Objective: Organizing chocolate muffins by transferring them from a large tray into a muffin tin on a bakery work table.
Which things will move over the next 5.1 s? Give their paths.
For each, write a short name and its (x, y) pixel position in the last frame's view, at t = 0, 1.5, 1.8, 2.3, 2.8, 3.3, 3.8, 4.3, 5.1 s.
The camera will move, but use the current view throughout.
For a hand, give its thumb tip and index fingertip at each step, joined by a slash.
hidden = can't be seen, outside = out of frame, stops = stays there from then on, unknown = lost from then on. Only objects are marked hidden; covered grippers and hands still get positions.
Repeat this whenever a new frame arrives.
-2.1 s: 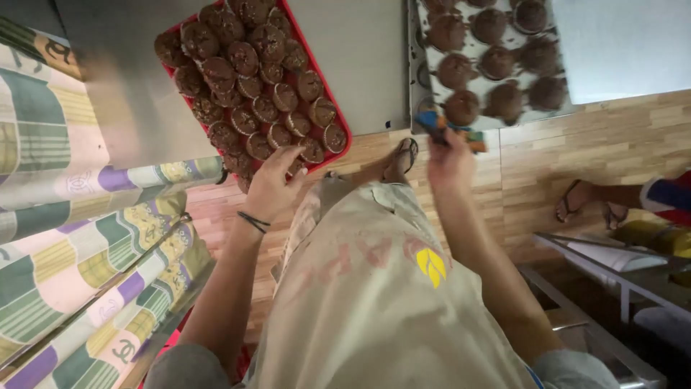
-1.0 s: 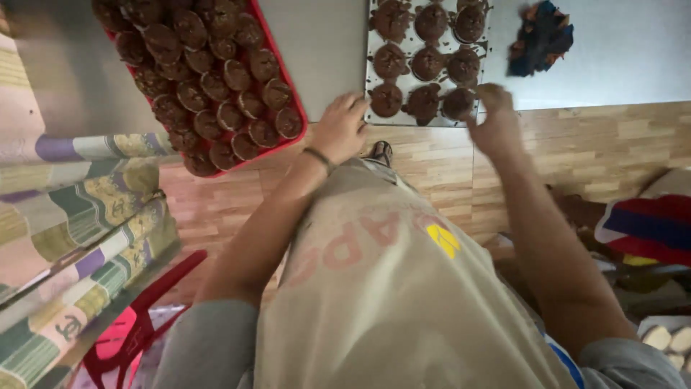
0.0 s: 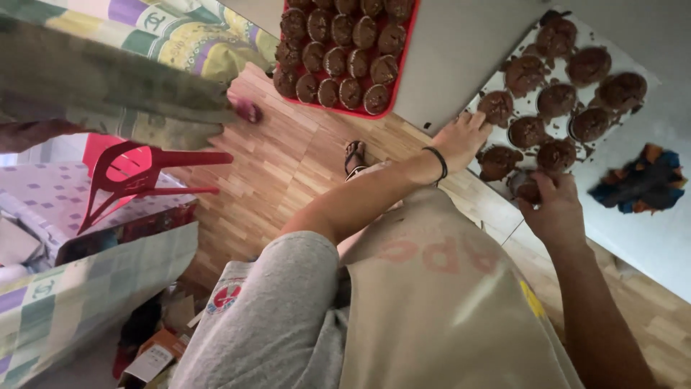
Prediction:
chocolate muffin: (528, 191) (459, 110) (376, 4) outside (377, 9) (377, 9) hidden hidden hidden
chocolate muffin: hidden (377, 61) outside outside outside (356, 46) hidden hidden hidden
chocolate muffin: (498, 163) (498, 163) (498, 163) (498, 163) (498, 163) (484, 158) (485, 158) (489, 160) (502, 174)
left hand: (468, 139)/(487, 130) (400, 104)/(401, 78) (354, 40)/(337, 0) (363, 31)/outside (361, 17)/outside (371, 92)/(364, 52) (357, 86)/(344, 47) (350, 76)/(343, 40) (396, 101)/(395, 66)
right hand: (522, 202)/(532, 174) (447, 124)/(472, 94) (374, 32)/outside (369, 17)/outside (476, 127)/(491, 107) (475, 174)/(489, 148) (484, 178)/(487, 147) (487, 178)/(491, 146) (501, 173)/(502, 154)

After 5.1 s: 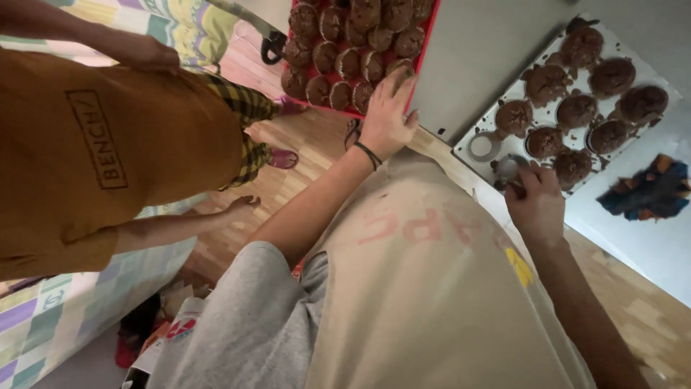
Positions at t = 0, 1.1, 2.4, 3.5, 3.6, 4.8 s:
chocolate muffin: (516, 186) (343, 18) (360, 14) stops
chocolate muffin: (572, 168) (572, 168) (570, 166) (582, 182) (577, 173) (587, 194)
chocolate muffin: (514, 117) (514, 117) (514, 117) (520, 125) stops
left hand: (414, 113)/(415, 78) (354, 28)/outside (420, 94)/(415, 53) (519, 135)/(531, 95) (519, 135)/(530, 96) (521, 139)/(532, 107)
right hand: (516, 187)/(518, 168) (438, 121)/(448, 100) (557, 177)/(591, 161) (599, 200)/(604, 195) (590, 199)/(603, 191) (574, 203)/(604, 182)

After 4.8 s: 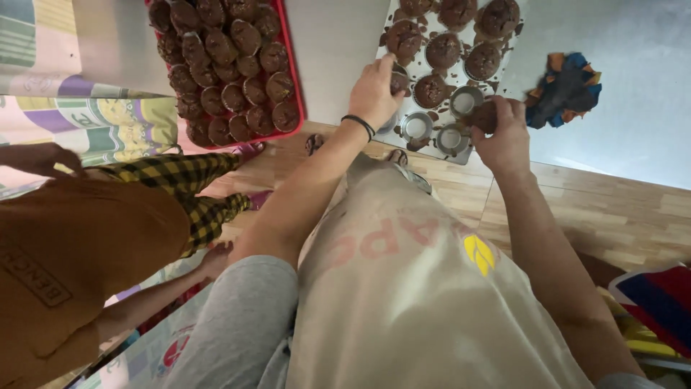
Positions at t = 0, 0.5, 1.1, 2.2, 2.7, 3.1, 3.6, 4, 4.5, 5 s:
chocolate muffin: (485, 116) (508, 135) (306, 90) hidden hidden hidden hidden hidden hidden hidden
chocolate muffin: (397, 81) (358, 82) (250, 104) (205, 103) hidden hidden hidden hidden hidden hidden
chocolate muffin: (499, 17) (499, 17) (499, 17) (499, 17) (499, 17) (499, 17) (499, 17) (499, 17) (499, 17) (483, 17)
left hand: (403, 93)/(394, 60) (356, 70)/(354, 67) (266, 111)/(241, 89) (226, 103)/(198, 81) (274, 252)/(309, 196) (240, 275)/(292, 203) (260, 194)/(263, 142) (302, 170)/(294, 134) (366, 184)/(349, 154) (413, 61)/(410, 27)
right hand: (475, 130)/(491, 98) (514, 129)/(512, 120) (298, 105)/(300, 59) (312, 150)/(312, 125) (419, 235)/(402, 181) (388, 246)/(372, 202) (368, 233)/(373, 210) (478, 181)/(490, 141) (501, 92)/(508, 66) (470, 35)/outside

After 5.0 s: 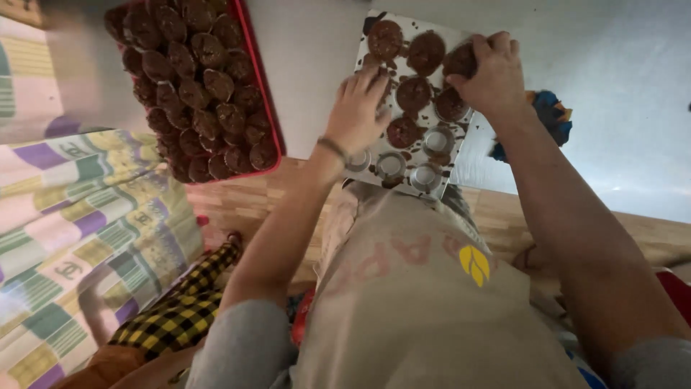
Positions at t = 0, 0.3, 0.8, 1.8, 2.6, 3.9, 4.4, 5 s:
chocolate muffin: (462, 62) (463, 63) (483, 73) (544, 159) (532, 164) (447, 145) (449, 146) (478, 147)
chocolate muffin: (384, 39) (394, 45) (395, 44) (398, 43) (396, 47) (369, 31) (363, 17) (331, 29)
left hand: (392, 110)/(388, 77) (395, 58)/(400, 27) (393, 53)/(413, 41) (390, 43)/(406, 41) (378, 50)/(397, 46) (376, 52)/outside (367, 34)/outside (328, 22)/(327, 12)
right hand: (449, 79)/(474, 38) (450, 81)/(474, 47) (471, 77)/(486, 59) (560, 158)/(555, 147) (546, 165)/(545, 150) (437, 159)/(457, 125) (441, 159)/(459, 128) (478, 149)/(483, 134)

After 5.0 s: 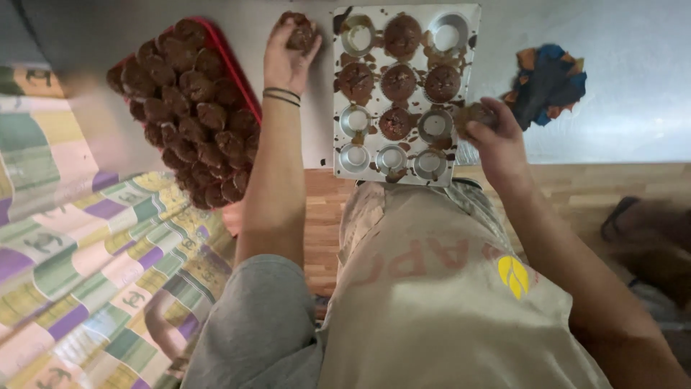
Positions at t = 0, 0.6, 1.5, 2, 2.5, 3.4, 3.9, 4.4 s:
chocolate muffin: (475, 119) (410, 126) (184, 153) (187, 155) (187, 155) hidden hidden hidden
chocolate muffin: (299, 33) (254, 165) (132, 213) (117, 143) (143, 85) (141, 96) hidden hidden
left hand: (293, 27)/(292, 17) (239, 164)/(244, 153) (129, 220)/(138, 198) (125, 143)/(106, 128) (153, 83)/(131, 76) (153, 101)/(125, 84) (167, 147)/(137, 135) (296, 176)/(291, 151)
right hand: (472, 123)/(477, 105) (413, 141)/(391, 118) (180, 171)/(156, 155) (168, 179)/(149, 157) (277, 178)/(264, 158) (314, 199)/(308, 177) (407, 132)/(421, 107) (393, 42)/outside

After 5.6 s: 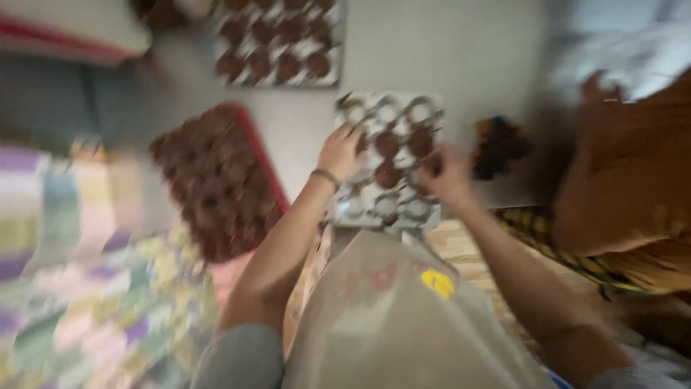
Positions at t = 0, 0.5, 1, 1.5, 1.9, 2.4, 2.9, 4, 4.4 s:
chocolate muffin: (430, 168) (428, 169) (440, 168) (435, 170) (460, 166) (407, 166) (214, 168) (220, 156) (220, 156)
chocolate muffin: (357, 142) (360, 137) (364, 141) (362, 144) (340, 143) (281, 201) (171, 268) (184, 202) (187, 221)
left hand: (365, 154)/(362, 131) (364, 153)/(359, 125) (366, 156)/(362, 136) (367, 162)/(366, 137) (351, 146)/(339, 135) (278, 207)/(283, 184) (173, 270)/(179, 254) (198, 198)/(178, 193) (196, 220)/(175, 209)
right hand: (423, 167)/(433, 153) (424, 175)/(438, 155) (428, 170)/(445, 154) (426, 175)/(442, 153) (443, 172)/(456, 154) (371, 179)/(371, 158) (168, 196)/(154, 178) (338, 240)/(338, 221) (412, 167)/(418, 153)

